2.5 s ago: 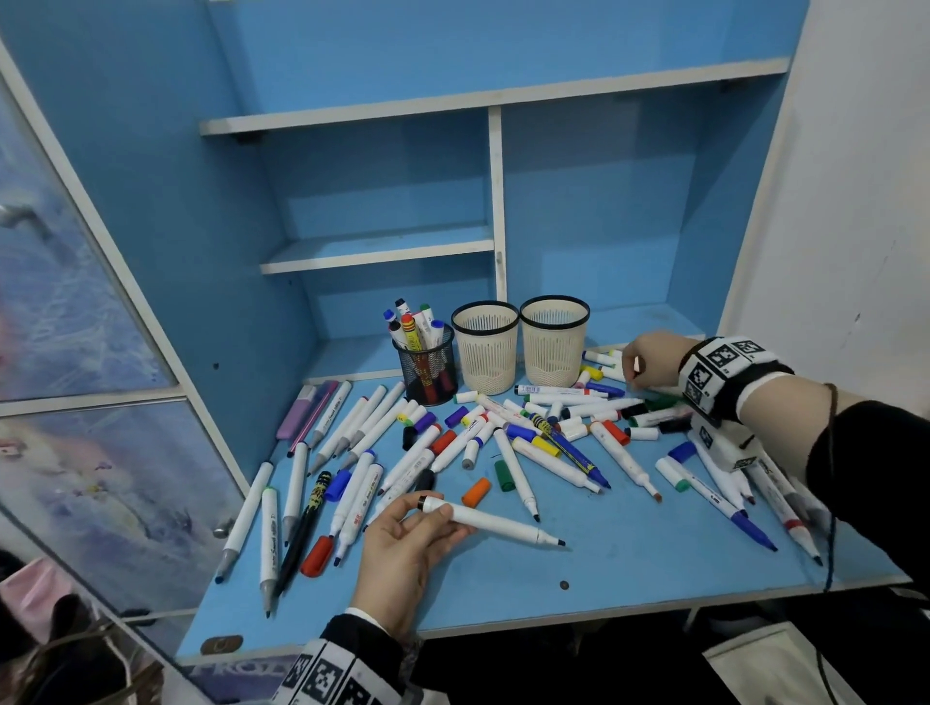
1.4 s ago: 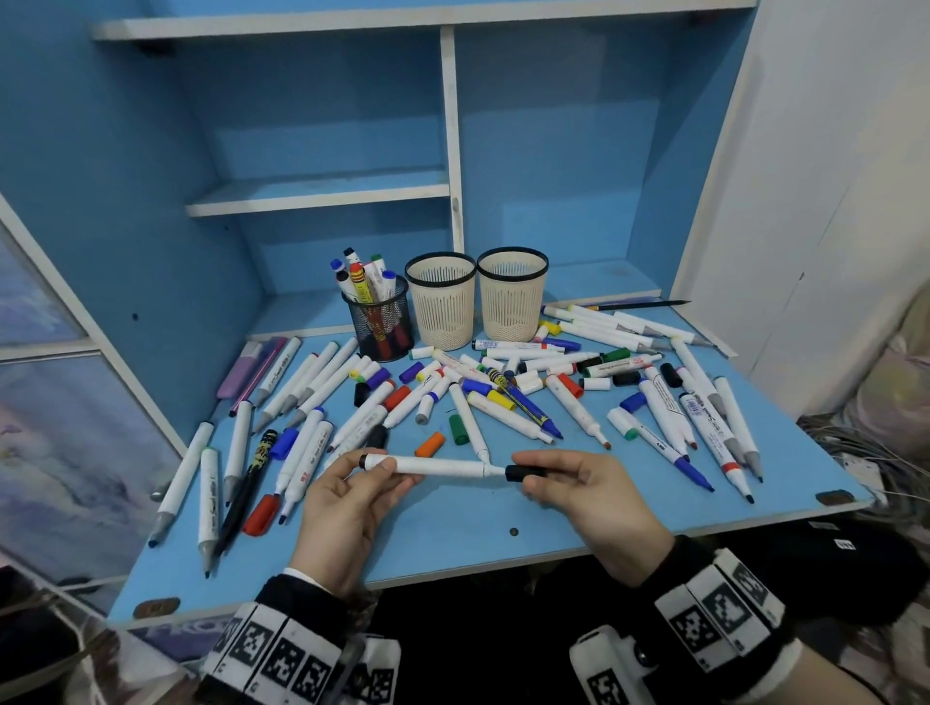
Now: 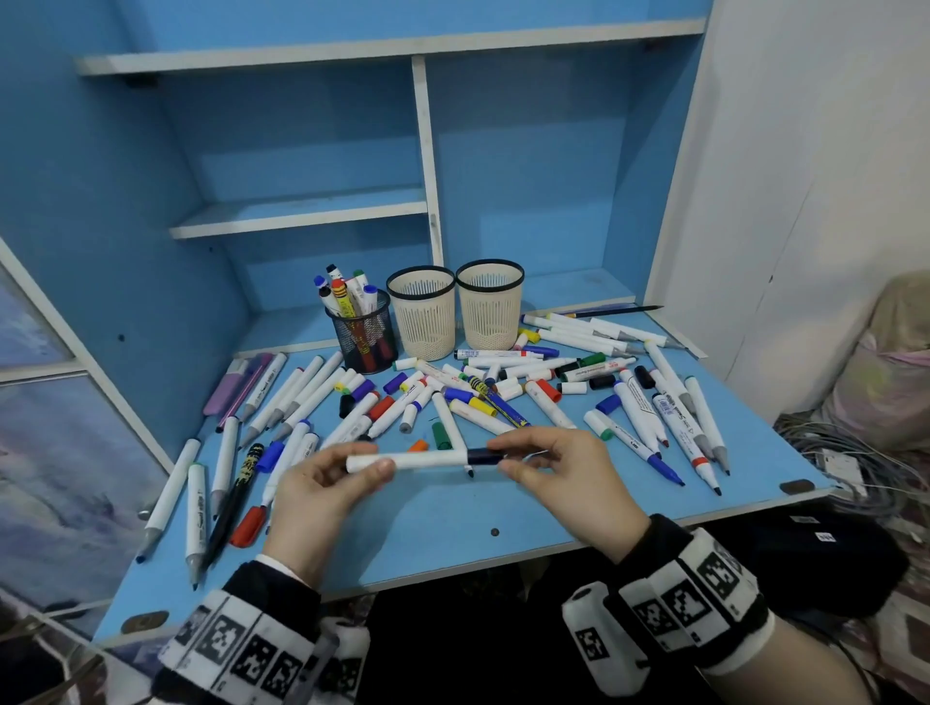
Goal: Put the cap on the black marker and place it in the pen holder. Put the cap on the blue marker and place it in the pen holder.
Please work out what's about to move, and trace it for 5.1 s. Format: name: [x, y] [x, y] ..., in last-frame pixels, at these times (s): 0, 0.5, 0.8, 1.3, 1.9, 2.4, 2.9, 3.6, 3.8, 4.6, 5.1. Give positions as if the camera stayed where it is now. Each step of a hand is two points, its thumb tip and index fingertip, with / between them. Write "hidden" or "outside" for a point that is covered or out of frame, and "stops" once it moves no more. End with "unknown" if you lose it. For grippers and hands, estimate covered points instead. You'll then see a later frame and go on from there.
white marker with black tip: [411, 461] [289, 249] [321, 243] [351, 287] hidden hidden hidden hidden hidden hidden hidden
black marker cap: [485, 456] [334, 288] [350, 286] hidden hidden hidden hidden hidden hidden hidden hidden
white marker with blue tip: [635, 446] [635, 446] [631, 450] [620, 378] [670, 395] [731, 411] [716, 402] [725, 378] [729, 364] [608, 336] [570, 357]
blue marker cap: [541, 350] [541, 350] [541, 350] [541, 350] [541, 350] [541, 350] [558, 341] [585, 325] [598, 333] [501, 356] [496, 380]
left hand: [384, 467]/[380, 449] [275, 226]/[265, 204] [311, 210]/[300, 189] [347, 265]/[344, 258] [437, 358]/[448, 342] [513, 424]/[508, 410] [546, 339]/[548, 333] [582, 341]/[582, 330] [600, 348]/[606, 333] [520, 362]/[540, 346] [482, 367]/[498, 379]
right hand: [500, 461]/[486, 443] [623, 455]/[602, 426] [640, 457]/[600, 417] [608, 393]/[608, 352] [650, 409]/[665, 377] [699, 421]/[720, 391] [667, 420]/[688, 390] [691, 391]/[697, 375] [700, 375]/[725, 366] [595, 347]/[630, 325] [550, 373]/[586, 348]

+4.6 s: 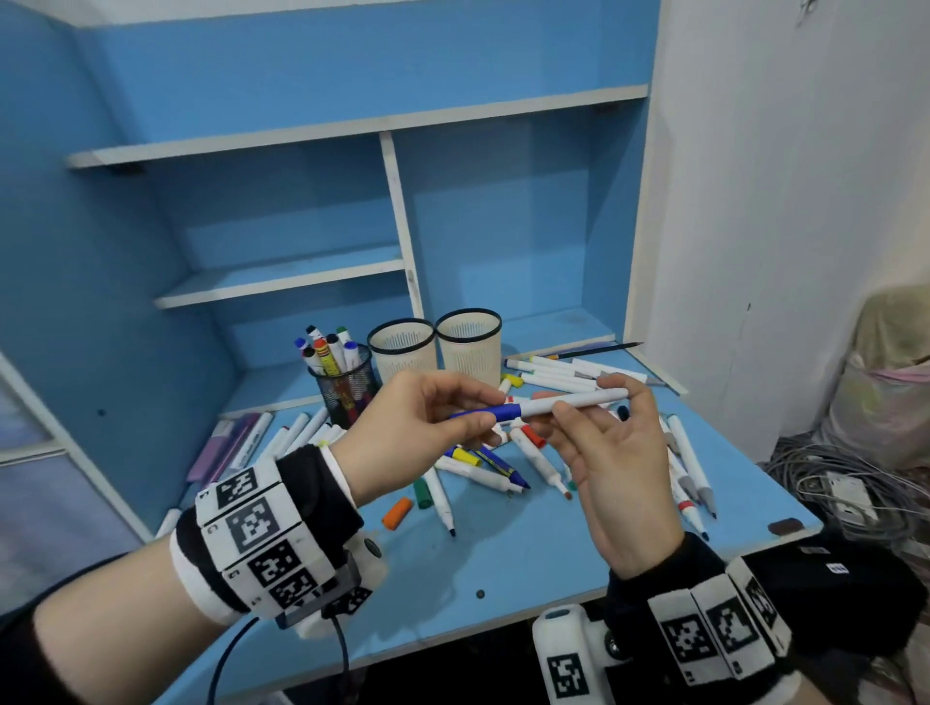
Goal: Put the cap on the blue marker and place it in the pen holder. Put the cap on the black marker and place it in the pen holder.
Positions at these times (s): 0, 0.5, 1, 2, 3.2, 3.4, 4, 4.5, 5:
white marker with blue tip: [555, 404] [529, 423] [490, 338] [369, 304] hidden hidden hidden hidden hidden
blue marker cap: [468, 417] [466, 439] [440, 371] [354, 339] hidden hidden hidden hidden hidden
white marker with black tip: [439, 499] [439, 499] [439, 499] [390, 447] [166, 454] [172, 463] [182, 461] [158, 469] [227, 455]
left hand: [488, 420]/[505, 405] [453, 426]/[470, 437] [419, 444]/[426, 443] [370, 432]/[375, 415] [113, 478]/[93, 463] [121, 487]/[105, 472] [126, 495]/[111, 479] [101, 504]/[102, 489] [176, 489]/[170, 468]
right hand: [561, 401]/[592, 378] [520, 428]/[551, 404] [490, 342]/[507, 312] [375, 292]/[370, 272] [363, 466]/[352, 477] [363, 470]/[354, 476] [328, 455]/[310, 463] [333, 457]/[326, 453] [434, 430]/[415, 439]

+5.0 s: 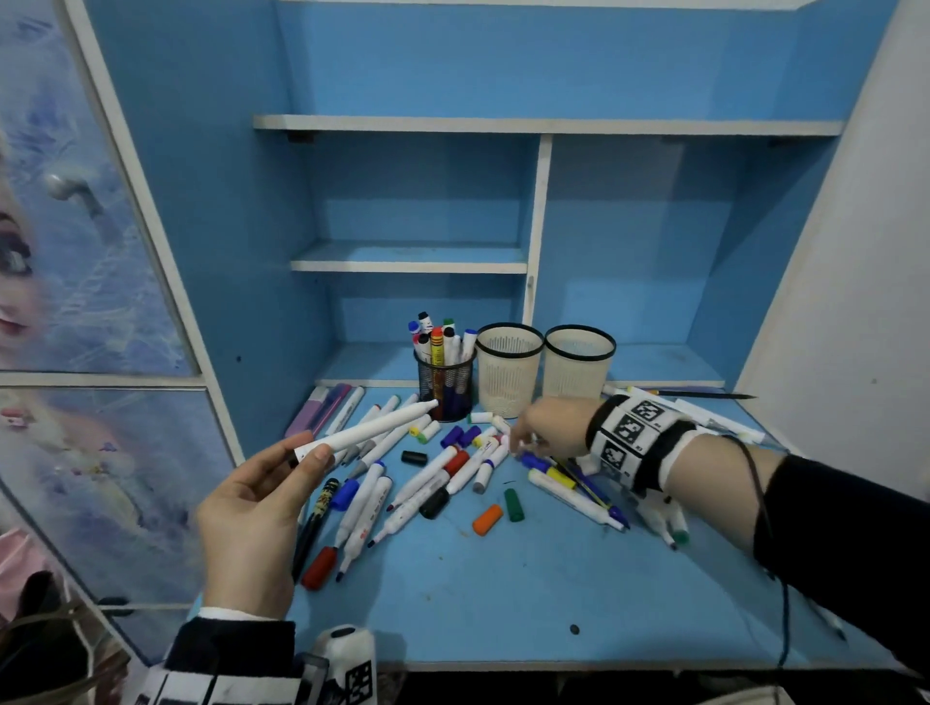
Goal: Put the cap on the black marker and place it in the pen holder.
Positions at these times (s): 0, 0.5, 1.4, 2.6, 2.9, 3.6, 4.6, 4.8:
white marker with black tip: [368, 429] [458, 425] [500, 425] [540, 426] [574, 430] [565, 451] [445, 350] [418, 333]
black marker cap: hidden hidden hidden [699, 428] [675, 432] [663, 445] [491, 396] [441, 382]
white marker with yellow tip: [574, 499] [574, 499] [574, 499] [574, 499] [574, 499] [574, 499] [574, 499] [563, 521]
left hand: [327, 454]/[312, 429] [413, 437]/[400, 417] [455, 447]/[443, 413] [492, 434]/[489, 412] [520, 434]/[516, 409] [562, 454]/[575, 437] [443, 344]/[432, 329] [417, 322]/[408, 310]
right hand: [535, 444]/[510, 448] [645, 458]/[603, 445] [721, 464]/[698, 458] [703, 425]/[692, 423] [672, 444]/[666, 414] [647, 452]/[647, 431] [576, 472]/[558, 456] [571, 523]/[555, 515]

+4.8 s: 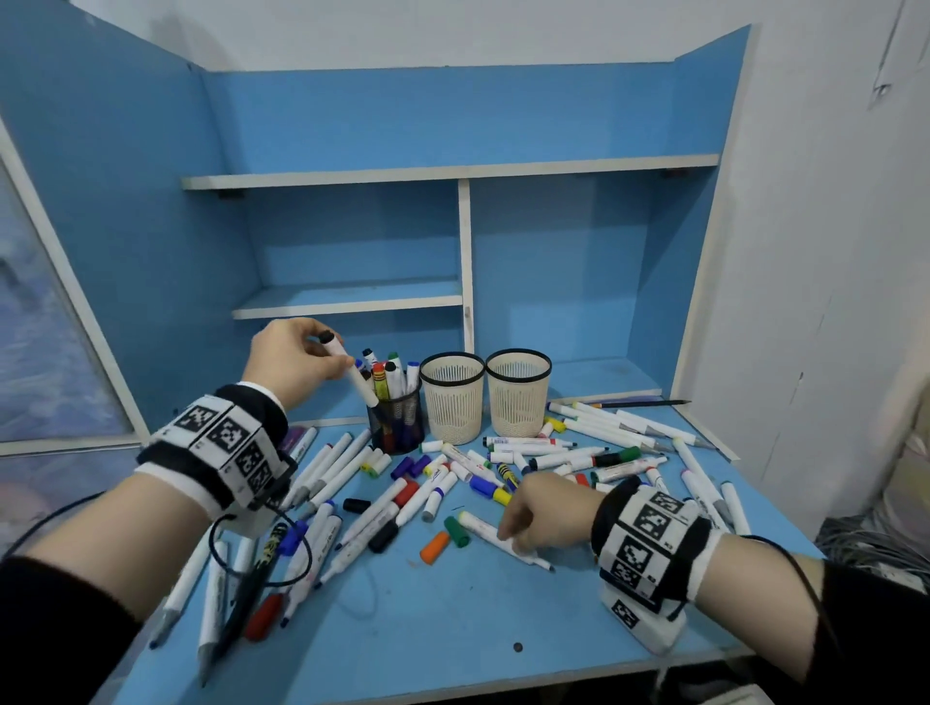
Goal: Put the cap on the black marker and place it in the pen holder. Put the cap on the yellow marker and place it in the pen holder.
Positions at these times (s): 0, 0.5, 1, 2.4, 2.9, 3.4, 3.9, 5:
white marker with black tip: [350, 371] [365, 354] [382, 380] hidden hidden hidden hidden hidden
black marker cap: [378, 416] [383, 396] hidden hidden hidden hidden hidden hidden
white marker with yellow tip: [501, 539] [488, 500] [496, 449] [606, 444] [608, 447] [614, 454] [630, 455] [585, 464]
yellow marker cap: [503, 497] [503, 497] [503, 497] [503, 497] [513, 503] [511, 513] [536, 495] [510, 479]
left hand: [350, 360]/[341, 350] [361, 340]/[358, 313] [383, 369]/[387, 358] [452, 528]/[470, 509] [501, 494]/[514, 497] [509, 513]/[513, 508] [541, 501]/[556, 484] [502, 479]/[520, 472]
right hand: [511, 541]/[498, 535] [498, 511]/[477, 477] [493, 465]/[492, 431] [601, 461]/[603, 428] [599, 462]/[607, 431] [604, 470]/[610, 440] [614, 465]/[660, 393] [552, 478]/[610, 441]

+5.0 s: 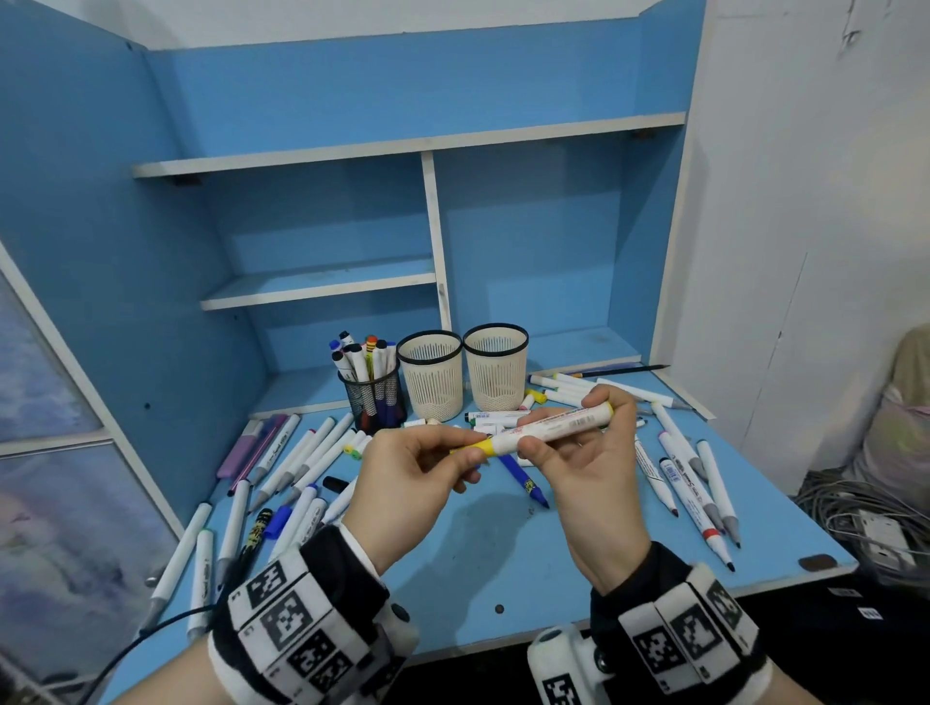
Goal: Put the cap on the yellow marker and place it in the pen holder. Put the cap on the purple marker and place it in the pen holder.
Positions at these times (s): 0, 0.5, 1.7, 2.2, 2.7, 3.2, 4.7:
white marker with yellow tip: [549, 429] [525, 412] [427, 304] [396, 326] [373, 357] hidden hidden
yellow marker cap: [480, 449] [459, 446] [395, 344] [376, 360] [379, 396] hidden hidden
white marker with purple tip: hidden hidden [340, 526] [333, 446] [328, 452] [336, 516] [394, 554]
left hand: [473, 450]/[489, 442] [445, 464]/[446, 457] [374, 494]/[370, 479] [347, 432]/[347, 423] [327, 448]/[324, 428] [312, 513]/[312, 491] [368, 556]/[363, 537]
right hand: [521, 445]/[574, 405] [498, 428]/[539, 387] [429, 303]/[429, 276] [401, 320]/[390, 302] [384, 347]/[365, 330] [399, 385]/[378, 378] [395, 453]/[371, 443]

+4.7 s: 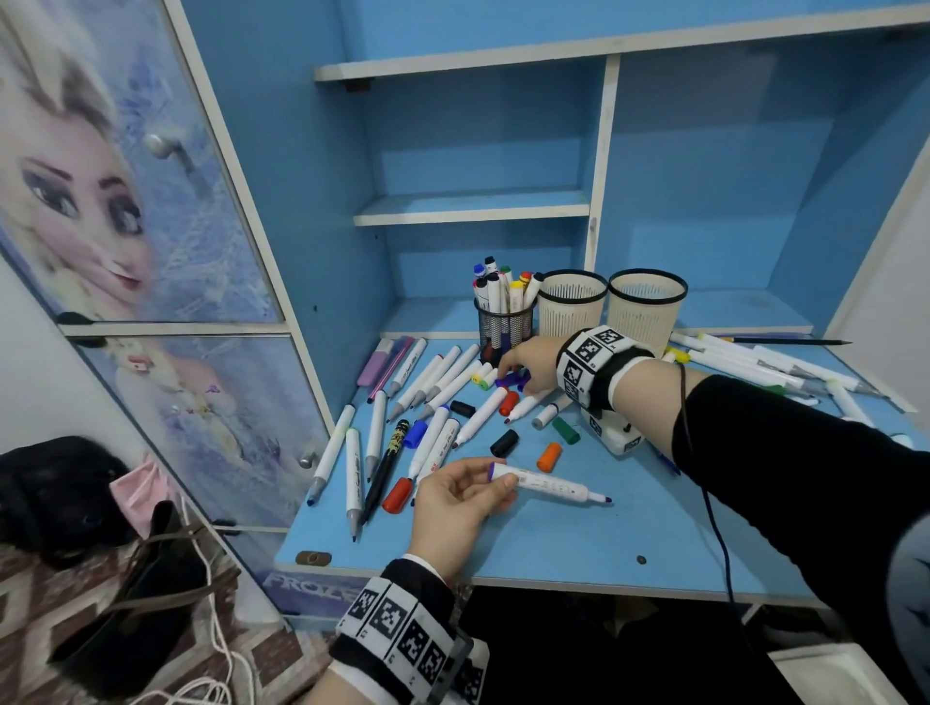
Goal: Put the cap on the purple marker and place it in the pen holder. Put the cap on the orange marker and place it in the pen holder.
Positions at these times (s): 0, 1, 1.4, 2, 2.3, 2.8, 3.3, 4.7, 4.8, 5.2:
white marker with purple tip: [549, 484] [548, 484] [548, 478] [559, 482] [566, 492] [572, 502] [536, 417] [508, 299] [509, 301] [514, 311]
purple marker cap: [507, 379] [611, 379] [671, 465] [639, 491] [641, 497] [644, 505] [598, 452] hidden hidden hidden
white marker with orange tip: [738, 447] [738, 447] [738, 447] [738, 447] [738, 447] [738, 447] [738, 447] [698, 400] [690, 391] [705, 391]
left hand: [509, 481]/[504, 463] [506, 478]/[504, 463] [503, 476]/[503, 464] [518, 483]/[519, 468] [531, 499]/[532, 477] [535, 497]/[545, 510] [510, 413]/[508, 378] [509, 294]/[512, 280] [511, 294]/[514, 278] [504, 397]/[508, 384]
right hand: [526, 390]/[500, 377] [615, 382]/[599, 375] [677, 474]/[666, 455] [640, 501]/[644, 478] [643, 508]/[641, 483] [645, 511]/[644, 492] [673, 473]/[667, 459] [680, 402]/[670, 341] [669, 396]/[666, 335] [688, 395]/[697, 336]

